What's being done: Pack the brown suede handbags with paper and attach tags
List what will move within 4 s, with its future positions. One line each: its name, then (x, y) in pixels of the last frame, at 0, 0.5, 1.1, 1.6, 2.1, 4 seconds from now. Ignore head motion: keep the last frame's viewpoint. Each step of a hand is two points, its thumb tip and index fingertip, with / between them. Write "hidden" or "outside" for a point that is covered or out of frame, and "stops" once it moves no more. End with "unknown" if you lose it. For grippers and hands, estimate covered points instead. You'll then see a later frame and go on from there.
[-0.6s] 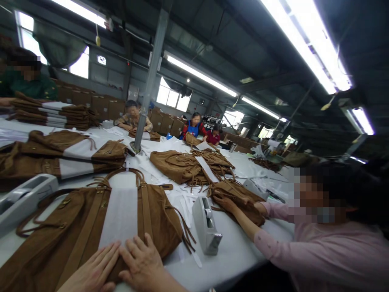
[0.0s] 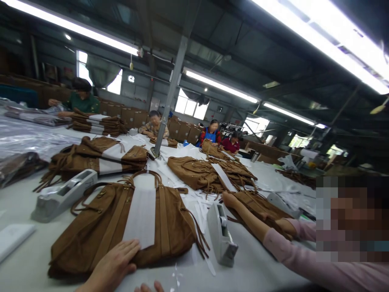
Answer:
brown suede handbag: (129, 227) (133, 225) (135, 222) (136, 217) (136, 217) (137, 214)
white paper wrapping strip: (141, 217) (142, 219) (143, 216) (144, 214) (144, 208) (143, 209)
left hand: (131, 263)/(142, 247) (126, 265)/(140, 251) (129, 234)/(131, 226) (133, 224)/(132, 229) (134, 223)/(132, 229) (151, 238)/(152, 225)

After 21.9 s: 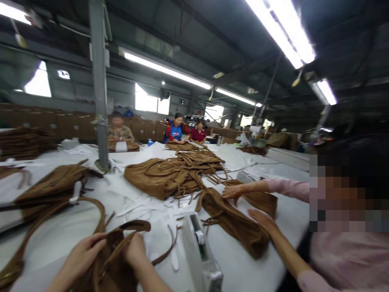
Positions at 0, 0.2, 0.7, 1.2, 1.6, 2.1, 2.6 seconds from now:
brown suede handbag: (76, 268) (59, 275) (58, 276) (52, 288) (53, 289) outside outside
right hand: (129, 240)/(128, 240) (121, 237)/(119, 240) (128, 240)/(124, 242) (110, 260)/(110, 239) (140, 241)/(148, 224) (164, 289)/(153, 289) outside

